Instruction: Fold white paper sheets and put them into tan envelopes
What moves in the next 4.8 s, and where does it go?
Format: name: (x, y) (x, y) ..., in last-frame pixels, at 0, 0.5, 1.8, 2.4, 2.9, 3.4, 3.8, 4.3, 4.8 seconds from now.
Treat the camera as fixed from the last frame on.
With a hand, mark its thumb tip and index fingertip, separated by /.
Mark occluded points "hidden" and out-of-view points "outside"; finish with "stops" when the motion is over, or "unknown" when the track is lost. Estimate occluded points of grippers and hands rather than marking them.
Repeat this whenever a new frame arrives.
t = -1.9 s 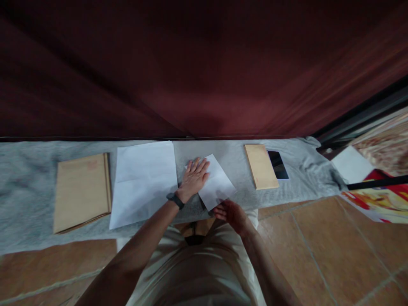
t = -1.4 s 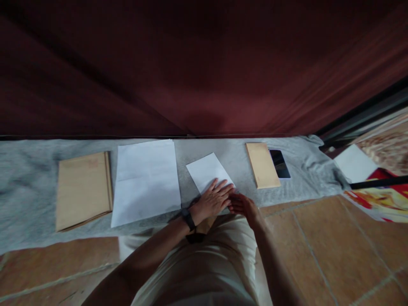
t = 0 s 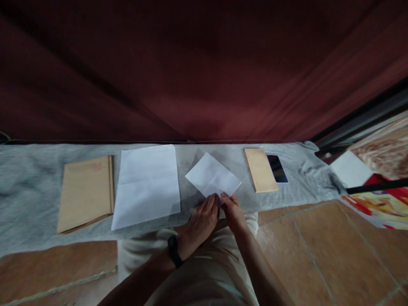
folded white paper sheet: (213, 178) (213, 178) (207, 181) stops
left hand: (215, 211)/(219, 201) (217, 229)/(226, 222) (194, 187)/(193, 191) (193, 176)/(190, 179) (193, 174)/(191, 176) (192, 175)/(189, 173) (212, 183)/(210, 171) (207, 185)/(207, 172) (206, 188)/(210, 174)
right hand: (222, 194)/(219, 190) (220, 198)/(210, 188) (223, 186)/(221, 189) (221, 178)/(223, 181) (221, 174)/(223, 175) (211, 181)/(214, 170) (214, 182)/(213, 170) (206, 175)/(204, 167) (201, 180)/(201, 169)

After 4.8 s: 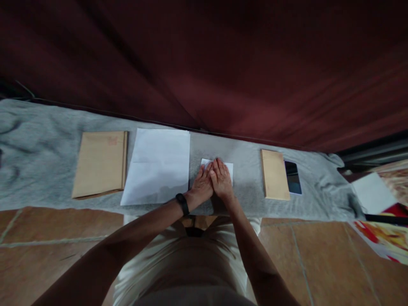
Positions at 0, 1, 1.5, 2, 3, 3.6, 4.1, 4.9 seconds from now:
folded white paper sheet: (217, 173) (217, 172) (215, 172) (217, 173) (217, 172) (216, 172) (217, 172) (227, 173)
left hand: (214, 182)/(222, 169) (215, 185)/(218, 171) (222, 179)/(227, 169) (209, 178)/(211, 164) (221, 180)/(223, 167) (218, 181)/(222, 168) (212, 182)/(211, 167) (225, 185)/(225, 167)
right hand: (212, 173)/(213, 162) (225, 177)/(229, 165) (225, 177)/(228, 165) (225, 177)/(228, 165) (232, 180)/(232, 168) (222, 181)/(224, 169) (232, 180)/(235, 170) (237, 178)/(233, 180)

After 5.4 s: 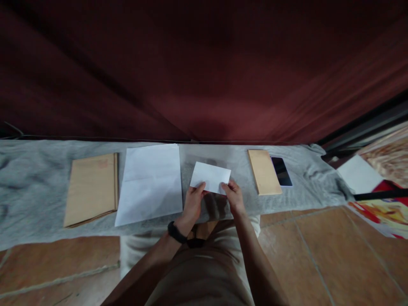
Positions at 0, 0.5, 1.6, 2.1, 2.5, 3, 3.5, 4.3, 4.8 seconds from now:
left hand: (205, 182)/(204, 179) (195, 189)/(197, 177) (206, 188)/(207, 174) (202, 183)/(199, 170) (207, 191)/(206, 178) (210, 205)/(210, 188) (210, 206)/(209, 189) (211, 206)/(208, 188) (206, 202)/(202, 185)
right hand: (222, 183)/(221, 184) (220, 183)/(221, 178) (207, 184)/(206, 175) (215, 186)/(218, 174) (219, 186)/(221, 175) (212, 187)/(213, 174) (208, 191)/(205, 180) (221, 186)/(223, 175) (214, 189)/(215, 176)

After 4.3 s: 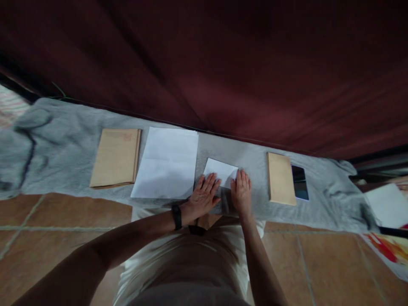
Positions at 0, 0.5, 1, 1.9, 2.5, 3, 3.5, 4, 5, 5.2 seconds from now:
left hand: (220, 199)/(220, 181) (216, 194)/(215, 177) (221, 178)/(221, 165) (219, 174)/(216, 161) stops
right hand: (234, 183)/(237, 171) (225, 183)/(229, 171) (226, 183)/(231, 172) (223, 177)/(228, 167) (231, 180)/(235, 169) (232, 179)/(235, 168) (228, 179)/(232, 168) (228, 179)/(230, 168) (226, 179)/(227, 168) (229, 180)/(231, 169)

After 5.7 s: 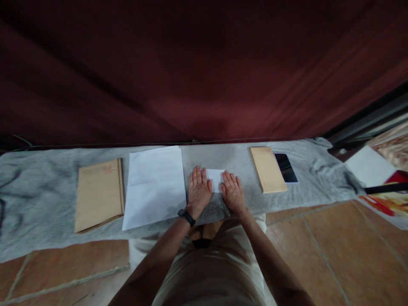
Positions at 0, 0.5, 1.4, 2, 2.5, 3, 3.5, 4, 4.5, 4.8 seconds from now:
right hand: (222, 186)/(222, 174) (220, 183)/(220, 172) (218, 182)/(219, 170) (217, 181)/(218, 170) (225, 181)/(227, 170) (224, 178)/(225, 174) (224, 180)/(226, 178) (223, 180)/(226, 176) (225, 180)/(226, 182) (226, 180)/(228, 181)

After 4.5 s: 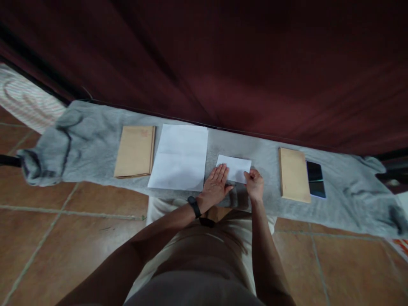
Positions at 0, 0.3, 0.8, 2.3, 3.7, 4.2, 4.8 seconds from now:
tan envelope with red print: (135, 151) (135, 151) (133, 149) (219, 164) (204, 173) stops
left hand: (232, 187)/(228, 169) (214, 177)/(214, 162) (142, 157)/(115, 151) (201, 165)/(189, 151) (221, 192)/(225, 172) (218, 199)/(226, 174) (207, 192)/(218, 164)
right hand: (245, 171)/(244, 173) (246, 172)/(247, 173) (245, 173)/(247, 172) (232, 178)/(232, 175) (226, 183)/(225, 180) stops

